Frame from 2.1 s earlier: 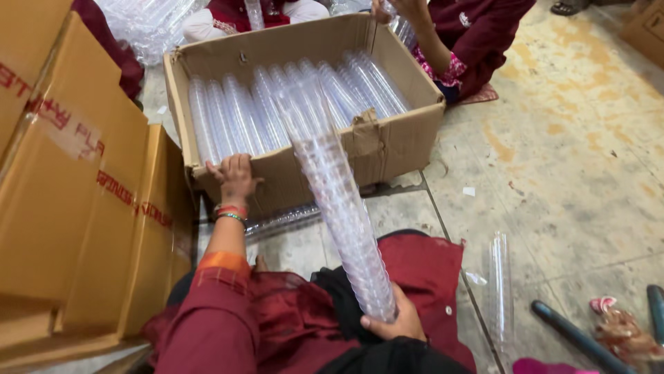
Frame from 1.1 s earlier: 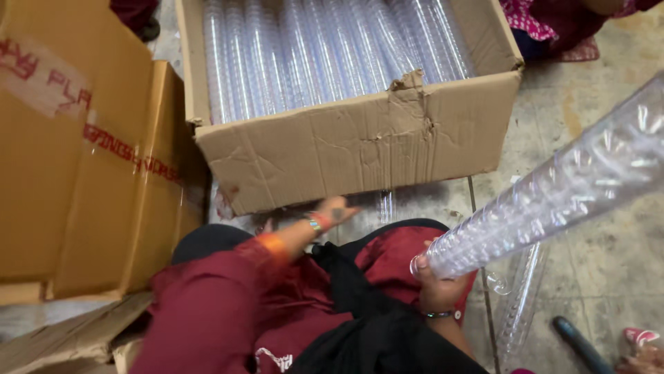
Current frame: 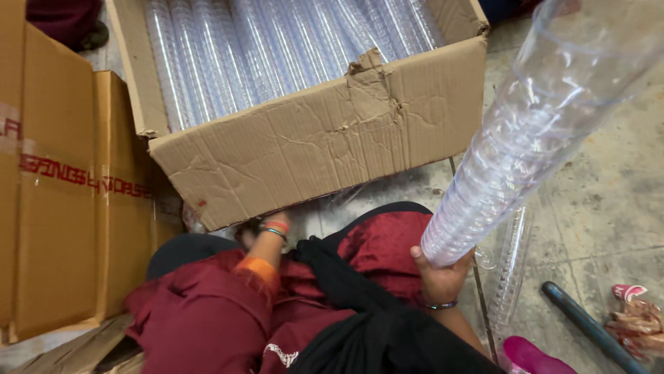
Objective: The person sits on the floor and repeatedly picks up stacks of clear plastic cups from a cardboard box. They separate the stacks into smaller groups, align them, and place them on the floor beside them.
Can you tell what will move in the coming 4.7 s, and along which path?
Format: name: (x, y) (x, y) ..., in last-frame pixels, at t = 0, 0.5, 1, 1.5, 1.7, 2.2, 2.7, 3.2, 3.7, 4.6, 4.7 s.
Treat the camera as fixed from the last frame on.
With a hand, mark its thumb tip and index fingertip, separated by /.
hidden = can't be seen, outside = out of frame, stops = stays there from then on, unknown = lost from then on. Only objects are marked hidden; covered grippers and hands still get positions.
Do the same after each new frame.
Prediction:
long stack of clear cups: (508, 156) (419, 110) (381, 63) (440, 131) (454, 112) outside (228, 67) stops
stack of clear cups: (337, 197) (309, 190) (304, 206) (325, 302) (316, 331) hidden outside (220, 237) (221, 203) (196, 205) (195, 207)
left hand: (303, 213)/(297, 204) (288, 226)/(289, 211) (292, 222)/(301, 198) (335, 236)/(340, 215) (335, 238)/(337, 218) (250, 257)/(229, 219) (174, 240)/(143, 202) (225, 160)/(248, 149) (300, 293)/(280, 252) (277, 262)/(241, 205) (277, 256)/(232, 199)
right hand: (414, 249)/(463, 229) (368, 206)/(393, 179) (375, 157)/(391, 138) (423, 241)/(446, 215) (422, 231)/(445, 212) (328, 120)/(352, 85) (344, 169)/(299, 170) (326, 286)/(334, 254) (325, 272)/(328, 243) (319, 276)/(325, 246) (317, 275)/(324, 246)

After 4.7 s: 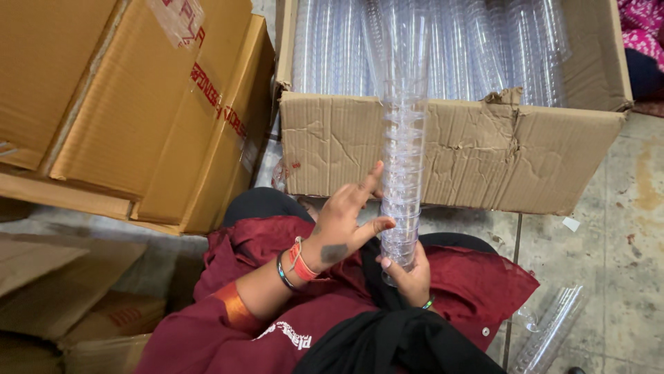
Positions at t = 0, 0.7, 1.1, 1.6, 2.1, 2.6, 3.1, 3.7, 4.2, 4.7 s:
long stack of clear cups: (373, 52) (373, 52) (373, 52) (373, 52) (373, 52) (373, 52) (373, 52) (373, 52) (373, 52) (418, 41)
stack of clear cups: (404, 156) (389, 163) (378, 169) (389, 183) (383, 210) (385, 222) (411, 216) (579, 218) (558, 237) (558, 237)
short stack of clear cups: hidden hidden hidden hidden hidden (344, 215) (383, 214) (378, 184) (428, 220) (427, 230)
left hand: (393, 226)/(378, 162) (384, 183)/(372, 145) (380, 124)/(351, 94) (388, 163)/(321, 81) (386, 196)/(332, 140) (346, 220)/(339, 135) (375, 228)/(387, 161) (386, 202)/(359, 153) (437, 238)/(428, 195) (410, 64)/(384, 51)
right hand: (386, 259)/(396, 236) (373, 263)/(385, 240) (367, 262)/(381, 242) (373, 248)/(396, 224) (389, 251)/(422, 206) (360, 228)/(399, 196) (400, 251)/(420, 230) (538, 249)/(570, 256) (420, 245)/(448, 213) (411, 246)/(442, 230)

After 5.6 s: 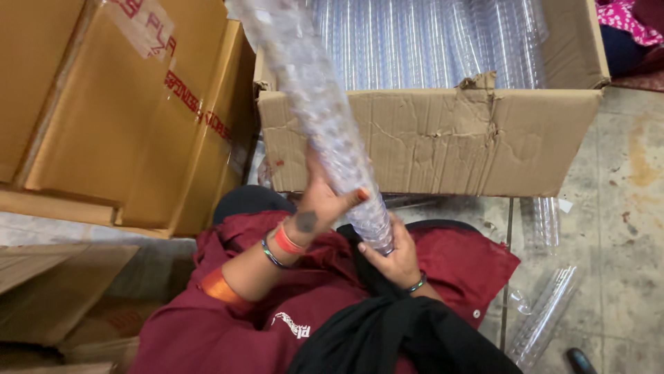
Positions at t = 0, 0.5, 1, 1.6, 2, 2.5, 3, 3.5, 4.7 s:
long stack of clear cups: (322, 114) (359, 122) (371, 127) (364, 127) (355, 127) (361, 127) (377, 124) (337, 121) (340, 121)
short stack of clear cups: (368, 216) (378, 221) (381, 221) (383, 225) (380, 229) (382, 235) (380, 238) (388, 214) (385, 202)
left hand: (364, 193)/(317, 127) (360, 229)/(324, 161) (364, 246)/(355, 202) (362, 247)/(360, 219) (361, 220)/(348, 170) (353, 190)/(341, 158) (343, 156)/(338, 117) (351, 176)/(348, 141) (346, 183)/(366, 160)
right hand: (363, 245)/(382, 213) (364, 248)/(386, 215) (369, 245)/(386, 215) (372, 248)/(390, 217) (371, 253)/(391, 222) (370, 257)/(392, 228) (367, 262)/(389, 234) (391, 238)/(413, 202) (386, 256)/(400, 217)

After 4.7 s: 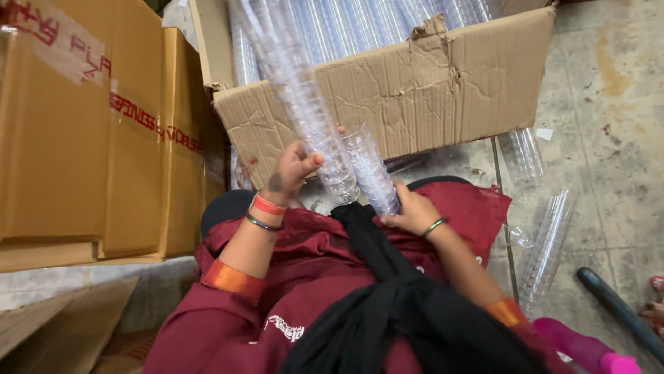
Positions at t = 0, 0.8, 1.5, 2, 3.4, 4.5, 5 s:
long stack of clear cups: (301, 99) (181, 83) (373, 244) (426, 275) (347, 173) (261, 75) (300, 88)
short stack of clear cups: (370, 171) (384, 160) (369, 137) (369, 149) (395, 213) (350, 222) (350, 222)
left hand: (320, 158)/(338, 131) (272, 144)/(274, 112) (354, 261)/(360, 211) (363, 260)/(367, 219) (331, 224)/(326, 163) (296, 130)/(297, 114) (334, 157)/(323, 135)
right hand: (383, 224)/(389, 183) (401, 222)/(393, 191) (388, 214)/(381, 181) (391, 224)/(381, 187) (393, 228)/(384, 190) (307, 177)/(321, 123) (324, 180)/(345, 134)

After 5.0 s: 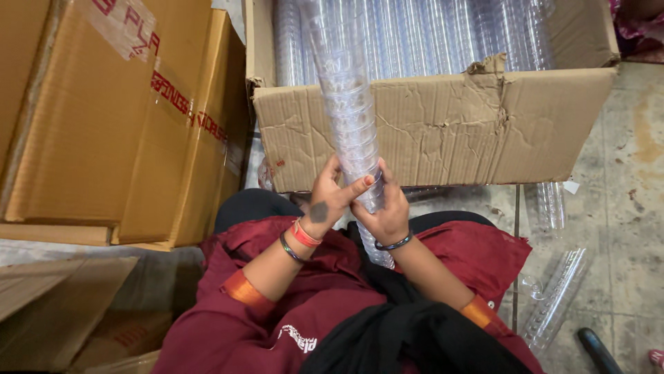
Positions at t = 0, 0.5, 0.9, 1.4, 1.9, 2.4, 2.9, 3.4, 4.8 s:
long stack of clear cups: (348, 104) (339, 119) (350, 183) (269, 192) (373, 156) (453, 131) (446, 132) (526, 145) (439, 255)
short stack of clear cups: (376, 247) (376, 247) (372, 259) (484, 169) (574, 181) (591, 188) stops
long stack of clear cups: hidden hidden hidden hidden (329, 17) (329, 17) (324, 19) outside (238, 226)
left hand: (370, 181)/(360, 155) (361, 183)/(348, 153) (343, 246)/(337, 201) (323, 236)/(312, 175) (388, 214)/(367, 179) (385, 80)/(373, 59) (348, 70)/(327, 69) (297, 59)/(288, 57) (136, 194)/(136, 181)
right hand: (352, 200)/(384, 159) (347, 223)/(375, 181) (348, 243)/(369, 191) (463, 211)/(513, 200) (577, 203)/(620, 185) (428, 193)/(450, 175) (428, 187)/(456, 171) (462, 197)/(495, 180) (509, 281)/(524, 247)

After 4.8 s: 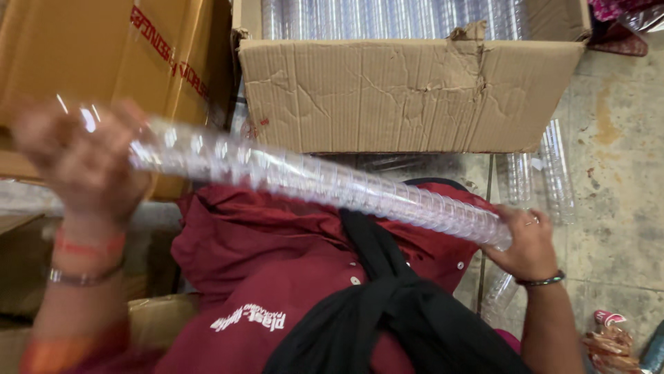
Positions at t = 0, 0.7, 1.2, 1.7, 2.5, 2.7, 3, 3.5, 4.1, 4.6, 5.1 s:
long stack of clear cups: (415, 208) (371, 148) (365, 146) (367, 144) (365, 147) (362, 146) (359, 148) (348, 185) (345, 173) (571, 172) (550, 142)
long stack of clear cups: (218, 161) (371, 52) (362, 35) (366, 27) (362, 18) (356, 16) (348, 11) (311, 45) (383, 63) (252, 32) (351, 73)
left hand: (110, 124)/(109, 105) (338, 171)/(329, 143) (357, 212)/(352, 170) (361, 201)/(357, 174) (371, 147)/(359, 122) (367, 124)/(350, 81) (356, 70)/(330, 36) (352, 121)/(322, 75) (323, 192)/(318, 137) (323, 174)/(309, 122) (359, 167)/(344, 134)
right hand: (480, 245)/(495, 212) (363, 217)/(368, 193) (358, 209)/(360, 187) (358, 213)/(362, 185) (355, 214)/(360, 187) (355, 214)/(359, 188) (352, 211)/(360, 183) (326, 164)/(361, 121) (339, 204)/(367, 156) (515, 183)/(572, 189) (502, 146)/(527, 141)

